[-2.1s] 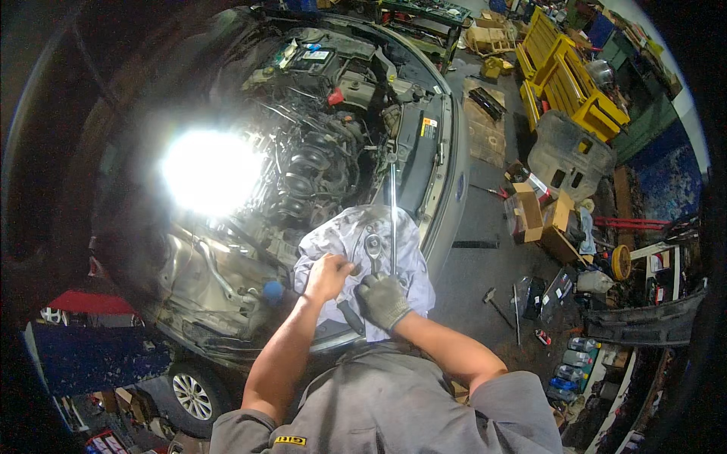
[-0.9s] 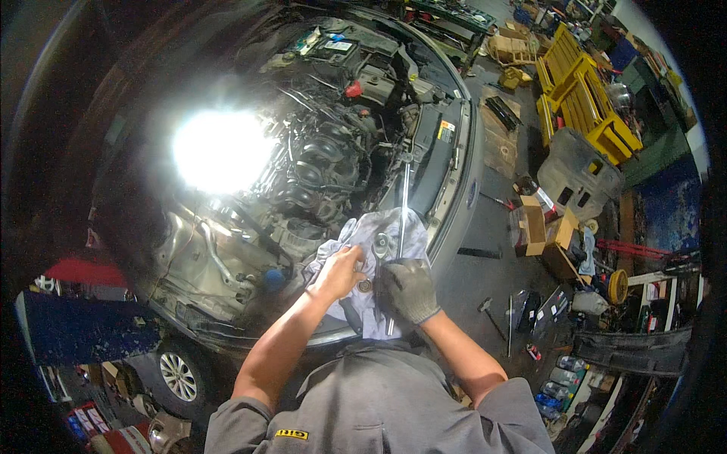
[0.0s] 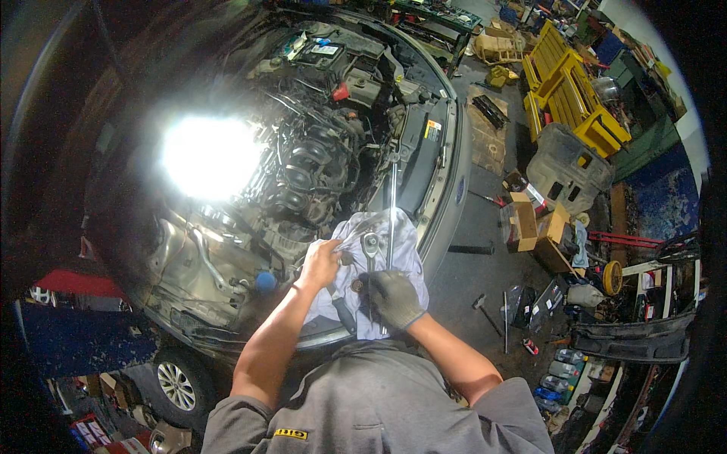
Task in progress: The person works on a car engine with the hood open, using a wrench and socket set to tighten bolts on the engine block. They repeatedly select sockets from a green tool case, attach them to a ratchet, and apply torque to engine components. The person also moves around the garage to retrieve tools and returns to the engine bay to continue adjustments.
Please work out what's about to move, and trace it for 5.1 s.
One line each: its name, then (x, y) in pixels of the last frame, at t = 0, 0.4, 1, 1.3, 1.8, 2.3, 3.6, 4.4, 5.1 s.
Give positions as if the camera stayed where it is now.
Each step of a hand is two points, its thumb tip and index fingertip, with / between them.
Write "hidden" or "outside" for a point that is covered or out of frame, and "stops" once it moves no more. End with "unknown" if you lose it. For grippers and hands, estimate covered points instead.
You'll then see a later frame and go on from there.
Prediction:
round metal threaded plug: (357, 285) (357, 285) (357, 285) (357, 285) (357, 285) hidden (362, 277) (343, 264) (351, 278)
small steel socket bit: hidden hidden hidden hidden hidden (328, 252) (334, 258) (334, 259) (339, 272)
left hand: (340, 255)/(340, 240) (352, 267)/(352, 236) (346, 258)/(343, 245) (354, 263)/(345, 251) (347, 255)/(344, 247) (331, 257)/(326, 234) (333, 261)/(330, 250) (340, 261)/(336, 257) (335, 284)/(336, 261)
right hand: (372, 290)/(373, 280) (365, 277)/(364, 258) (377, 282)/(376, 266) (380, 288)/(381, 271) (379, 292)/(377, 279) (358, 292)/(358, 286) (360, 284)/(363, 270) (336, 269)/(342, 265) (355, 285)/(349, 265)

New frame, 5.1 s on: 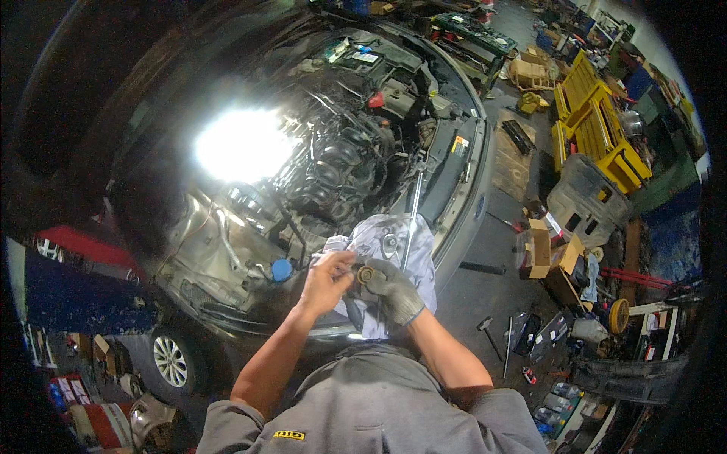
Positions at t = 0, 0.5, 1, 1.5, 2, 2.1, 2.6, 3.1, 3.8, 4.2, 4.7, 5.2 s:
round metal threaded plug: (366, 275) (321, 293) (266, 320) (272, 326) (274, 294) (258, 274) (242, 206) stops
small steel socket bit: (354, 268) (314, 295) (257, 320) (264, 327) (268, 292) (252, 275) hidden hidden hidden hidden hidden hidden
left hand: (350, 279)/(353, 257) (323, 305)/(319, 278) (260, 333)/(263, 309) (266, 342)/(271, 318) (269, 304)/(270, 286) (250, 277)/(253, 266) (233, 205)/(239, 206) (238, 203)/(244, 204) (241, 205)/(240, 201) (238, 202)/(238, 199) (234, 204)/(238, 202) (241, 203)/(244, 204)
right hand: (368, 282)/(365, 263) (326, 298)/(319, 289) (287, 323)/(295, 312) (272, 339)/(278, 324) (279, 319)/(285, 311) (279, 320)/(284, 312) (296, 335)/(302, 329) (316, 319)/(323, 317) (312, 322)/(317, 318) (312, 321)/(320, 318) (325, 323)/(330, 317) (321, 322)/(328, 319)

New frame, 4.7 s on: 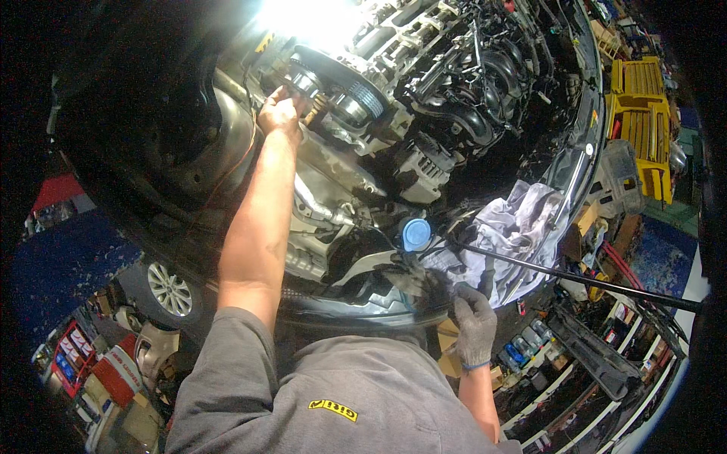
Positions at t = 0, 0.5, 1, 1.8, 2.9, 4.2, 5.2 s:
round metal threaded plug: (295, 94) (296, 95) (297, 93) (297, 93) (296, 94) (272, 90) (271, 87)
left hand: (279, 92)/(283, 88) (291, 89)/(292, 90) (289, 89)/(294, 92) (282, 91)/(288, 90) (286, 86)/(291, 88) (265, 85)/(272, 81) (270, 84)/(275, 83)
right hand: (459, 302)/(459, 289) (456, 301)/(456, 292) (458, 304)/(457, 293) (458, 305)/(457, 295) (459, 302)/(458, 292) (534, 266)/(544, 254) (498, 249)/(513, 233)

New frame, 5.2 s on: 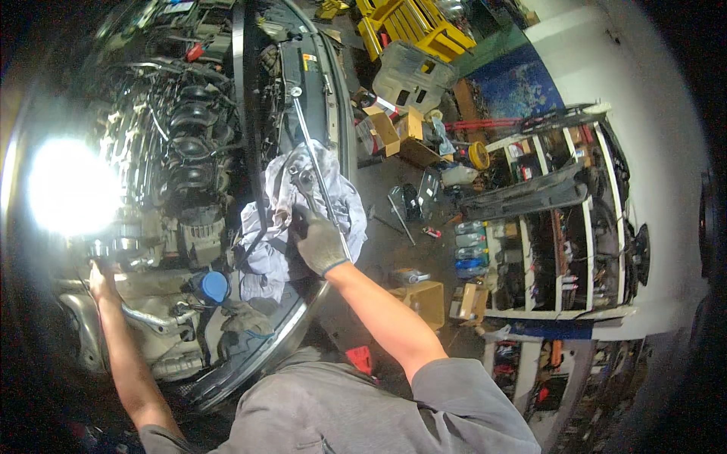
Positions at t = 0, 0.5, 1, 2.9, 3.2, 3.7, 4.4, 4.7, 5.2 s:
round metal threaded plug: (282, 216) hidden hidden (148, 245) stops
left hand: (97, 261)/(100, 256) (130, 289)/(130, 280) (215, 301)/(212, 292) (141, 248)/(129, 251) stops
right hand: (301, 233)/(302, 210) (309, 214)/(301, 199) (330, 241)/(332, 240) (208, 312)/(202, 301) (215, 313)/(211, 302) (225, 315)/(222, 304) (232, 315)/(229, 304) stops

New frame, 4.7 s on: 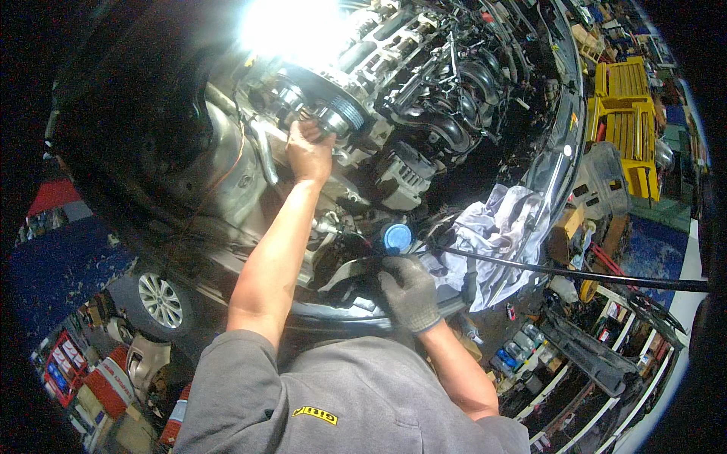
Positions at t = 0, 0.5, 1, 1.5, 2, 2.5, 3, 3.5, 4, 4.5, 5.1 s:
right hand: (385, 274)/(389, 264) (385, 275)/(389, 264) (384, 279)/(387, 267) (383, 277)/(389, 268) (391, 241)/(396, 226) (382, 173)/(394, 156) (379, 153)/(379, 137) (380, 153)/(380, 139) (356, 185)/(366, 166) (349, 199)/(358, 176) (355, 221)/(364, 195)

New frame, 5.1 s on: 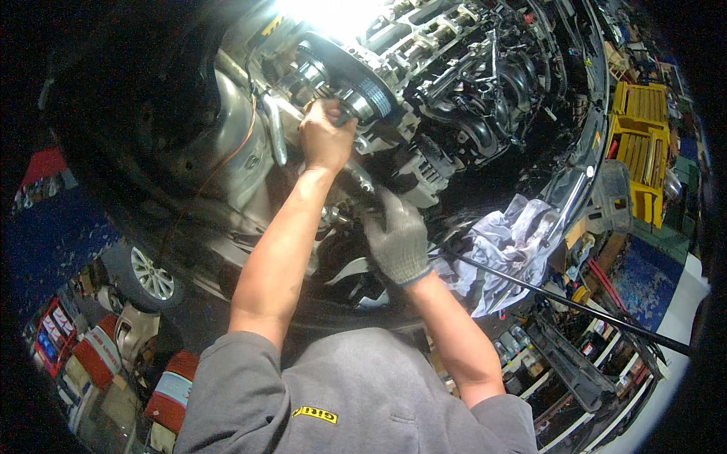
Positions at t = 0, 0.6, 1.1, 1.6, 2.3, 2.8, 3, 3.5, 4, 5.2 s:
right hand: (370, 216)/(382, 190) (396, 276)/(405, 253) (394, 276)/(401, 251) (392, 273)/(398, 250) stops

